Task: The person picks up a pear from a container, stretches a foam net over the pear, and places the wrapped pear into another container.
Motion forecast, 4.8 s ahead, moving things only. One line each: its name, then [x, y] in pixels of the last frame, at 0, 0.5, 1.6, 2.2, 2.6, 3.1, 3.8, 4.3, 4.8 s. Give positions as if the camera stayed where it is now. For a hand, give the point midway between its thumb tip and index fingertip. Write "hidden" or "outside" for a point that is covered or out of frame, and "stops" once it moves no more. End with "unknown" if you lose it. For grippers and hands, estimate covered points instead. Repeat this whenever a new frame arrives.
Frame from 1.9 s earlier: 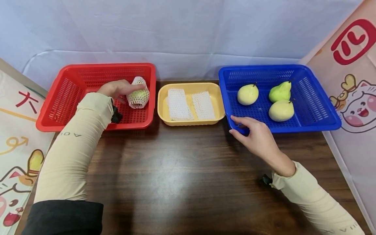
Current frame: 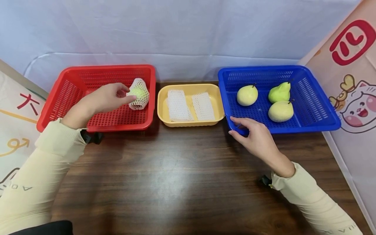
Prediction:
left hand: [137, 96] [153, 119] [151, 130] stops
right hand: [234, 125] [235, 125] [236, 123] [261, 110] [283, 92] [295, 88] [290, 103] [286, 107] [286, 108]

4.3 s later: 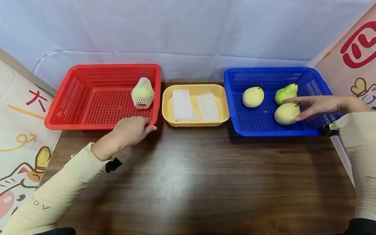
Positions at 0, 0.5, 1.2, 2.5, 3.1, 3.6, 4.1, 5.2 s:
large yellow pear: [287, 114] [287, 114] [287, 114] [289, 112] [292, 101] [291, 97] [287, 92] [245, 121]
right hand: [293, 110] [293, 111] [291, 111] [287, 109] [295, 97] [295, 92] [286, 86] [242, 118]

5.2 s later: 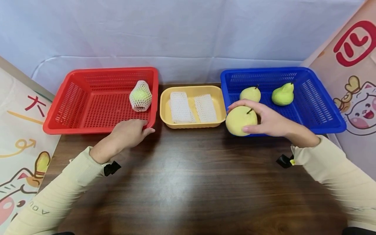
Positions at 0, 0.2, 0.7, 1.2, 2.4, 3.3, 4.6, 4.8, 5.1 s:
large yellow pear: [241, 121] [232, 131] [216, 146] [207, 151] [203, 154] stops
right hand: [239, 118] [230, 130] [213, 146] [206, 151] [201, 153] [202, 150] [205, 144] [207, 138] [206, 130]

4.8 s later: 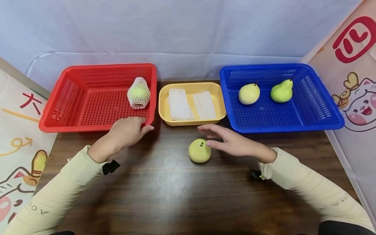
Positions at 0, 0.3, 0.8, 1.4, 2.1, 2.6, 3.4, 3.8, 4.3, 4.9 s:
white foam net: [179, 103] [179, 103] [179, 103] [179, 103] [179, 103] [179, 103] [179, 102] [180, 97] [184, 90] [186, 94]
left hand: [152, 129] [152, 130] [152, 130] [152, 130] [152, 130] [152, 130] [153, 130] [153, 129] [155, 120] [169, 117]
right hand: [206, 136] [205, 127] [197, 110] [190, 103] [190, 113] [192, 115] [192, 109] [193, 105] [199, 100] [202, 106]

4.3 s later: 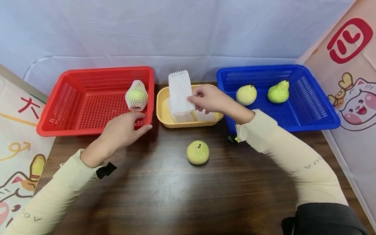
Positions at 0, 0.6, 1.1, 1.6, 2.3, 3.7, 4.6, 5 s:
white foam net: [181, 92] [182, 96] [182, 103] [184, 101] [185, 99] [186, 106] [183, 123] [183, 124]
left hand: [153, 122] [166, 119] [175, 122] [175, 116] [167, 111] [171, 109] [176, 115] [180, 119]
right hand: [196, 102] [199, 108] [195, 116] [194, 117] [193, 120] [193, 124] [190, 116] [196, 111]

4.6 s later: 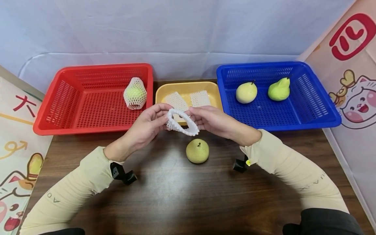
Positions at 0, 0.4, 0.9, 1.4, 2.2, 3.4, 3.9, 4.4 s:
white foam net: [182, 122] [183, 123] [189, 125] [191, 130] [197, 145] [197, 149] stops
left hand: [176, 113] [179, 117] [180, 120] [181, 117] [191, 138] [191, 140] [191, 139] [191, 143]
right hand: [189, 115] [196, 109] [197, 108] [200, 115] [209, 134] [208, 136] stops

